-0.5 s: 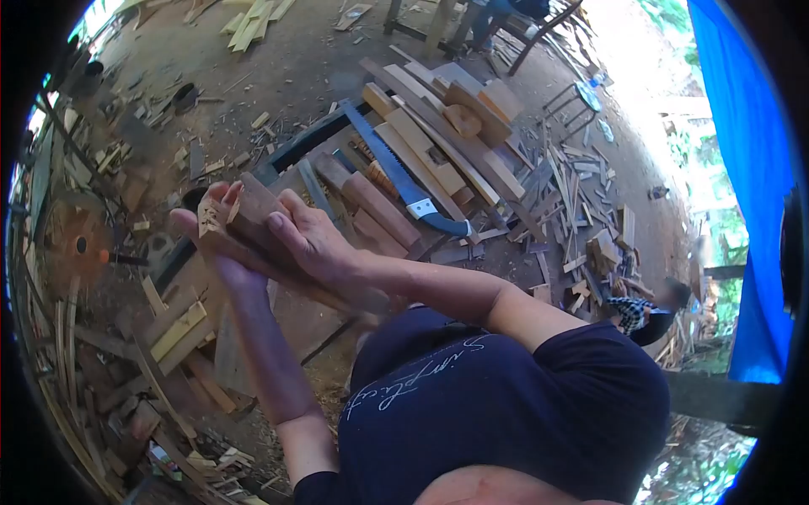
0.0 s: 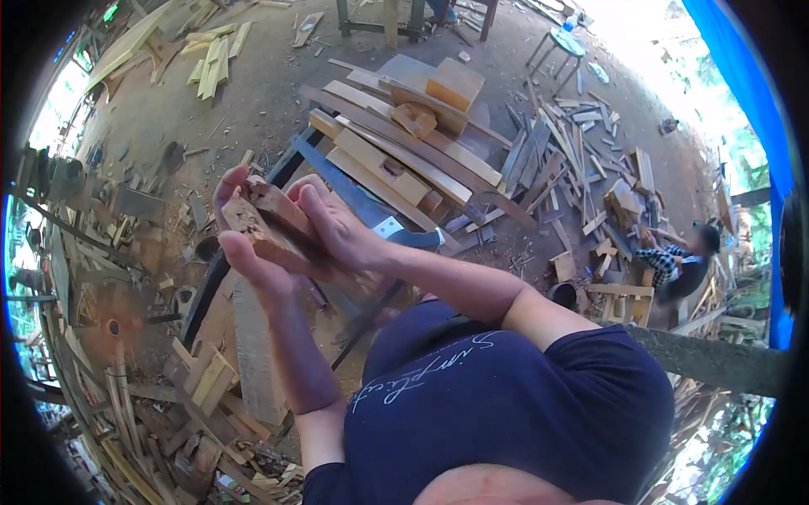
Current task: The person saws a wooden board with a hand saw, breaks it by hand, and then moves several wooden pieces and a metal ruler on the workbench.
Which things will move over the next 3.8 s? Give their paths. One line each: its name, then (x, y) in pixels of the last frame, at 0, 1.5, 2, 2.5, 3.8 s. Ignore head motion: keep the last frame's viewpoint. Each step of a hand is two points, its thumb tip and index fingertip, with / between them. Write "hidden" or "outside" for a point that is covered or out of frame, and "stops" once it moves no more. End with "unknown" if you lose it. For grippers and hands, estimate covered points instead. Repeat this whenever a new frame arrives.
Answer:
long dark metal ruler: (423, 150) (417, 141) (421, 147) (407, 147) (346, 229)
left hand: (212, 246)/(237, 171) (366, 344)/(366, 347) (375, 340)/(376, 341) (383, 355)/(384, 355) (294, 297)/(310, 277)
right hand: (306, 191)/(292, 200) (493, 211)/(500, 190) (495, 201)/(499, 203) (501, 201)/(500, 198) (314, 349)/(292, 340)

